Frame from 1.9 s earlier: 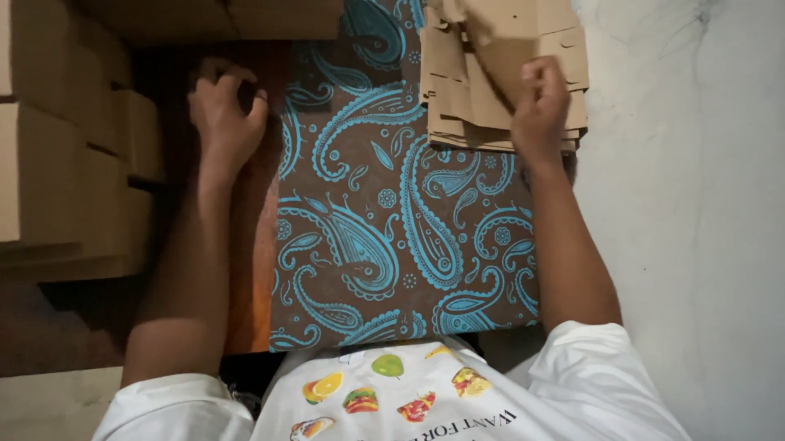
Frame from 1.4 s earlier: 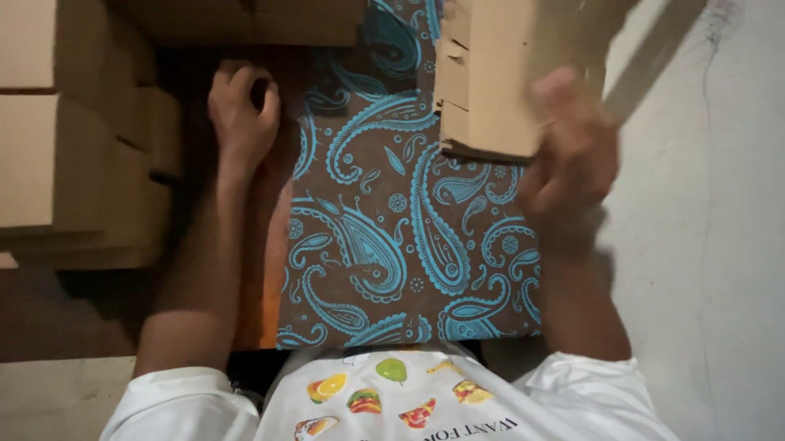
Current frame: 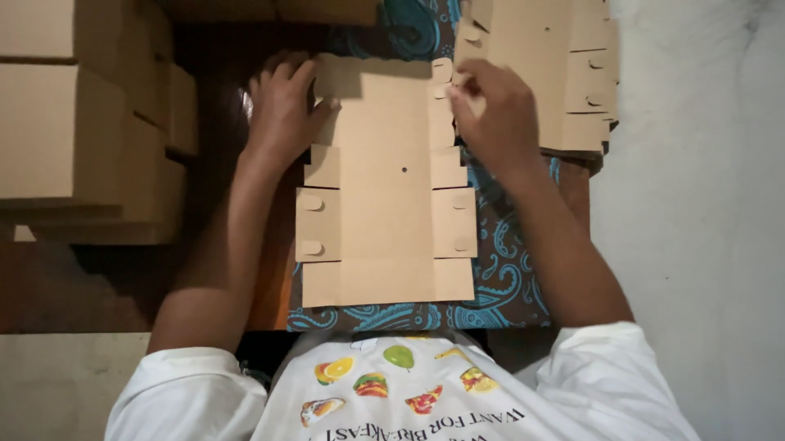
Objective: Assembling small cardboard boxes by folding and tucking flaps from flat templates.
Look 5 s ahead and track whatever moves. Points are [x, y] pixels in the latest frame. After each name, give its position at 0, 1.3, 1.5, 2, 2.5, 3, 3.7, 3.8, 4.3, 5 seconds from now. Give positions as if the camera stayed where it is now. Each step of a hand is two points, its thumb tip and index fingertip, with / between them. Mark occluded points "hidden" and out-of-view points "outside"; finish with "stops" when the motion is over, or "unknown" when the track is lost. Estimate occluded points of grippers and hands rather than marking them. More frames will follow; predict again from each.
brown cardboard box template: [386, 181] [379, 182] [380, 185] [380, 188] [377, 184] [377, 132] [363, 141] [366, 152] [371, 158] [368, 151]
left hand: [335, 102]/[318, 67] [339, 121]/[339, 55] [340, 121]/[348, 80] [376, 142]/[369, 82] [346, 128]/[336, 81] [392, 184]/[405, 154] [419, 184]/[405, 194] [404, 162]/[400, 155] [378, 137]/[372, 102] [347, 100]/[333, 95]
right hand: [454, 92]/[455, 73] [393, 98]/[390, 55] [390, 104]/[377, 71] [376, 130]/[372, 84] [405, 108]/[406, 62] [472, 41]/[450, 21] [412, 153]/[407, 143] [407, 157]/[395, 152] [384, 129]/[365, 86] [389, 182]/[357, 104]

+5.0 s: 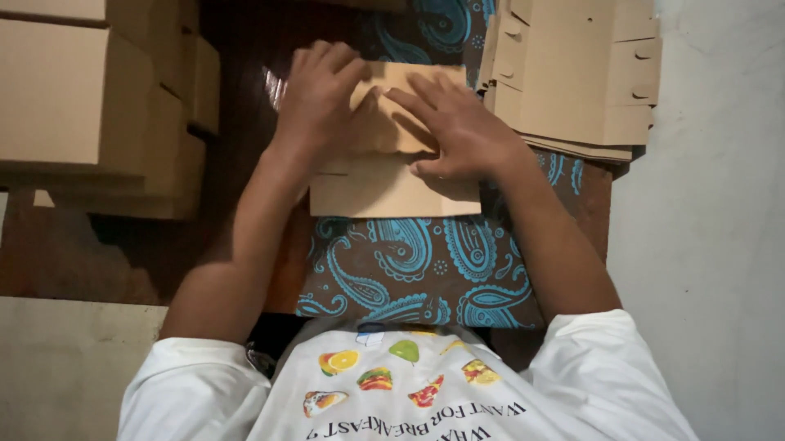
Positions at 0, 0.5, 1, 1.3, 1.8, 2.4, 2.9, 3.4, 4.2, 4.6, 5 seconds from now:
brown cardboard box template: [392, 141] [394, 123] [393, 131] [384, 135] [384, 147] [392, 145] [387, 134] [399, 132] [392, 108] [392, 103] [390, 101]
left hand: [376, 87]/[363, 81] [403, 194]/[425, 146] [411, 300]/[432, 293] [390, 125]/[392, 105] [397, 136]/[387, 80] [369, 124]/[348, 86] [354, 97]/[362, 93] [332, 113]/[351, 106] [389, 151]/[375, 155] [364, 173]/[372, 154] [368, 165]/[383, 149]
right hand: [411, 173]/[385, 91] [463, 80]/[431, 54] [442, 184]/[419, 164] [408, 189]/[404, 182] [394, 113]/[387, 77] [437, 117]/[463, 89] [402, 188]/[374, 146] [504, 50]/[507, 21] [407, 231]/[384, 174] [409, 169]/[409, 158] [408, 169]/[413, 145]

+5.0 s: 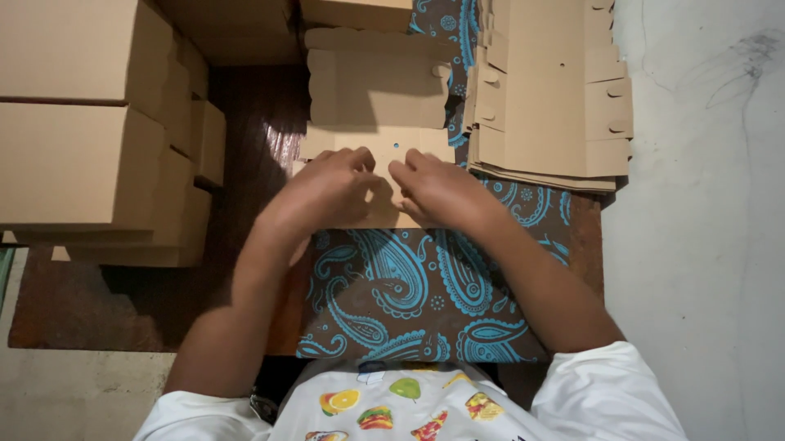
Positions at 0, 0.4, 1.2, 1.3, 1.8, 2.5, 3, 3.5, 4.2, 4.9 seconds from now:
brown cardboard box template: [380, 147] [378, 148] [380, 148] [380, 147] [390, 167] [384, 209] [383, 209] [385, 210] [385, 209] [386, 216]
left hand: [362, 207]/[376, 191] [373, 224]/[364, 214] [351, 235]/[369, 186] [351, 234]/[366, 190] [378, 272]/[370, 244] [410, 208]/[415, 154] [372, 157]/[323, 90] [377, 162]/[351, 123] [330, 149]/[314, 131] [354, 170]/[360, 167]
right hand: [400, 208]/[404, 185] [385, 229]/[394, 208] [420, 229]/[407, 164] [423, 225]/[413, 176] [405, 260]/[404, 258] [431, 133]/[447, 94] [427, 137]/[417, 107] [429, 141]/[417, 113] [428, 149]/[443, 101] [425, 163]/[417, 132]

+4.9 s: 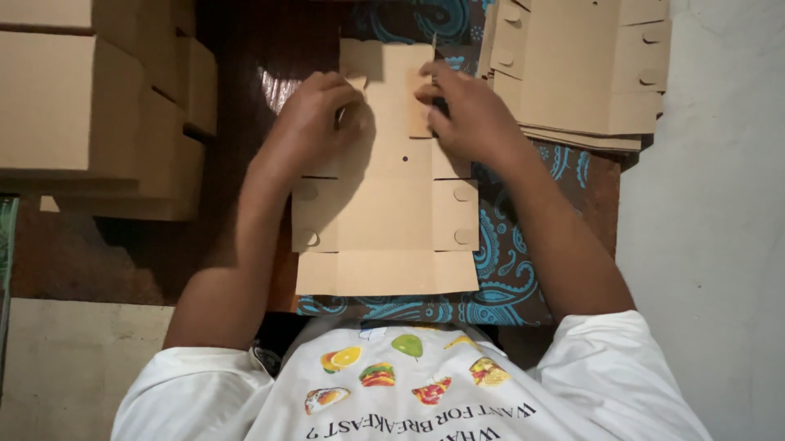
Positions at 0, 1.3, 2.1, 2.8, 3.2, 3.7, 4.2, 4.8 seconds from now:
brown cardboard box template: [386, 170] [385, 124] [383, 125] [385, 124] [392, 131] [396, 135] stops
left hand: [352, 118]/[359, 115] [319, 124]/[307, 77] [350, 130]/[363, 114] [323, 158]/[303, 122] [371, 174]/[344, 159] [385, 209]/[386, 182] [386, 226]/[389, 192] [383, 242]/[389, 214]
right hand: [430, 112]/[422, 76] [456, 108]/[472, 80] [423, 138]/[422, 106] [451, 153]/[469, 105] [444, 170]/[446, 140] [425, 195]/[408, 153] [439, 209]/[417, 176] [448, 197]/[433, 181]

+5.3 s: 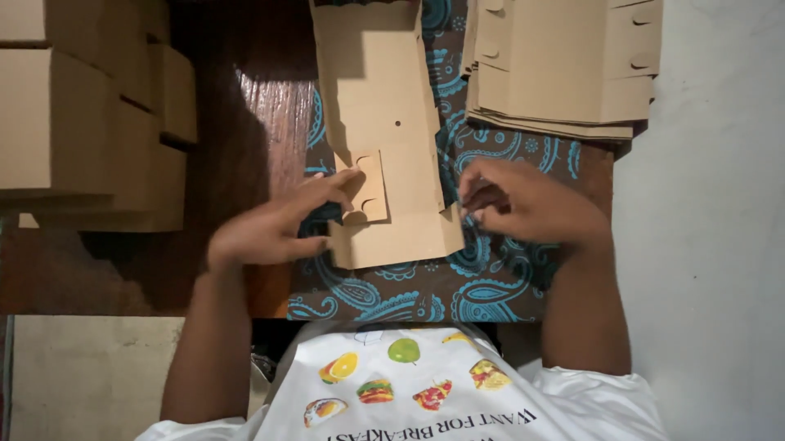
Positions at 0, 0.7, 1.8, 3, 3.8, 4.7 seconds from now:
left hand: [327, 245]/[355, 207] [383, 239]/[386, 230] [360, 108]/[333, 51] [393, 101]/[402, 74] [407, 113]/[409, 59] [409, 102]/[419, 30]
right hand: [477, 215]/[462, 195] [397, 231]/[402, 198] [381, 96]/[392, 33] [413, 4]/[414, 5] [422, 7]/[412, 9] [436, 33]/[432, 7]

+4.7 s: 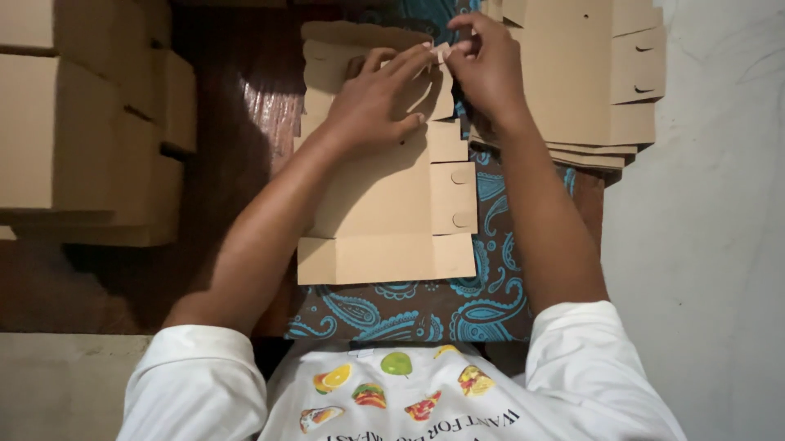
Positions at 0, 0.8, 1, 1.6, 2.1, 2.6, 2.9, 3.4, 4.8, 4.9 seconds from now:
left hand: [421, 118]/[437, 49] [419, 121]/[429, 50] [416, 121]/[429, 49] [418, 121]/[432, 53] [415, 110]/[430, 70] [321, 47]/[286, 22] [318, 58]/[312, 40] [319, 34]/[323, 31] [329, 37]/[327, 24] [330, 33]/[327, 23]
right hand: [450, 52]/[448, 27] [450, 54]/[450, 28] [446, 50]/[445, 37] [437, 53]/[440, 46] [432, 50]/[437, 51] [448, 51]/[446, 53] [343, 133]/[335, 88] [344, 128]/[337, 91] [342, 84]/[342, 45] [344, 83]/[344, 45]

